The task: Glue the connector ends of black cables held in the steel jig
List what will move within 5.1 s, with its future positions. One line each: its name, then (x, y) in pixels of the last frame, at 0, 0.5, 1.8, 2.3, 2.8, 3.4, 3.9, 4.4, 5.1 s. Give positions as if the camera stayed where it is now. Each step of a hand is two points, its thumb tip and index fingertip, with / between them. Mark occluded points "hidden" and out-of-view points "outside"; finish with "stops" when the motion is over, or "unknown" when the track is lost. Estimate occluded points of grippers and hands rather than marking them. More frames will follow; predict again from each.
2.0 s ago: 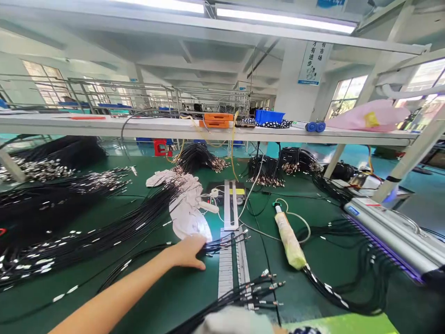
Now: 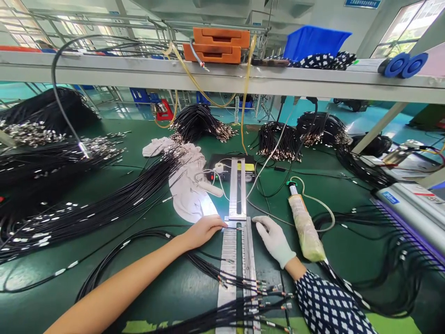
black cable with metal connector: (209, 225) (211, 224) (191, 234) (191, 234) (191, 234) (191, 234) (191, 234) hidden hidden
black cable with metal connector: hidden hidden (210, 232) (214, 229) (209, 233) (199, 239) (199, 239) hidden hidden
black cable with metal connector: hidden hidden hidden hidden hidden (188, 266) (194, 247) (145, 231) (220, 245)
left hand: (223, 225)/(228, 229) (223, 224)/(230, 227) (225, 230)/(228, 233) (230, 229)/(233, 232) (222, 237)/(231, 232) (199, 265)/(200, 263) (202, 242)/(202, 245) (145, 229)/(150, 225) (218, 245)/(227, 243)
right hand: (257, 223)/(253, 222) (258, 229)/(248, 223) (255, 230)/(245, 225) (255, 230)/(244, 226) (257, 232)/(242, 230) (257, 241)/(246, 236) (259, 239)/(250, 228) stops

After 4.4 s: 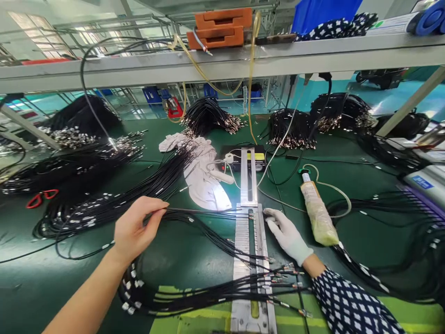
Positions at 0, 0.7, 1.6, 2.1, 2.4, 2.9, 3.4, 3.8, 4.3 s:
black cable with metal connector: (167, 210) (232, 226) (226, 215) (227, 214) (226, 214) (223, 217) (223, 217) hidden hidden
black cable with metal connector: hidden hidden hidden hidden hidden (221, 242) (221, 226) (236, 229) (226, 221)
left hand: (166, 211)/(171, 207) (231, 229)/(239, 227) (221, 216)/(232, 219) (226, 219)/(239, 221) (227, 222)/(240, 222) (228, 246)/(229, 246) (223, 228)/(223, 230) (243, 232)/(247, 230) (231, 222)/(236, 223)
right hand: (269, 220)/(264, 211) (269, 221)/(264, 212) (268, 222)/(263, 213) (268, 224)/(258, 218) (267, 227)/(254, 221) (269, 229)/(258, 224) (267, 228)/(259, 223) (272, 225)/(261, 219) (270, 225)/(261, 220)

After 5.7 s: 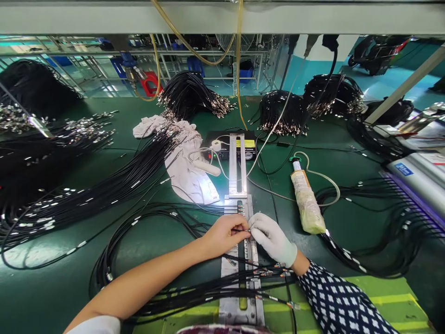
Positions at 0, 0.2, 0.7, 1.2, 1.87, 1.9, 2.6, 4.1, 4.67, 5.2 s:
black cable with metal connector: (233, 231) (233, 229) (232, 227) (232, 227) (227, 221) (227, 220) (221, 215) (212, 219) hidden hidden
black cable with metal connector: hidden hidden hidden hidden hidden hidden hidden (202, 231) (217, 220) (218, 219)
left hand: (250, 232)/(247, 235) (249, 230)/(245, 236) (247, 227)/(249, 230) (247, 231)/(247, 229) (230, 221)/(232, 223) (229, 220)/(230, 223) (227, 217)/(229, 218) (206, 228)/(207, 232) (220, 223)/(227, 221) (221, 223)/(229, 220)
right hand: (253, 230)/(252, 239) (252, 229)/(252, 239) (253, 226)/(254, 240) (253, 226)/(254, 239) (257, 215)/(255, 224) (257, 214)/(255, 222) (257, 213)/(255, 217) (260, 225)/(254, 226) stops

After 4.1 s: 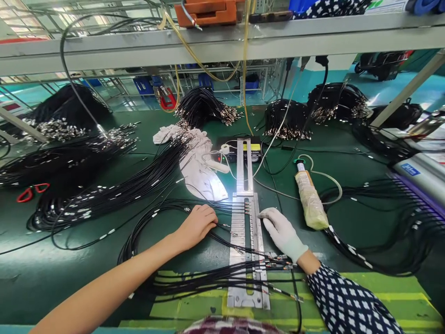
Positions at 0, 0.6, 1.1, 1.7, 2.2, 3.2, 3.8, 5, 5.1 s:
black cable with metal connector: (212, 223) (226, 215) (227, 213) (228, 214) (230, 214) (230, 216) hidden hidden hidden
left hand: (216, 221)/(216, 224) (229, 216)/(234, 216) (230, 217)/(236, 215) (232, 217)/(238, 216) (232, 218)/(238, 217) (226, 220)/(227, 224) (229, 224)/(236, 224) (228, 224)/(238, 220) (226, 232)/(236, 225)

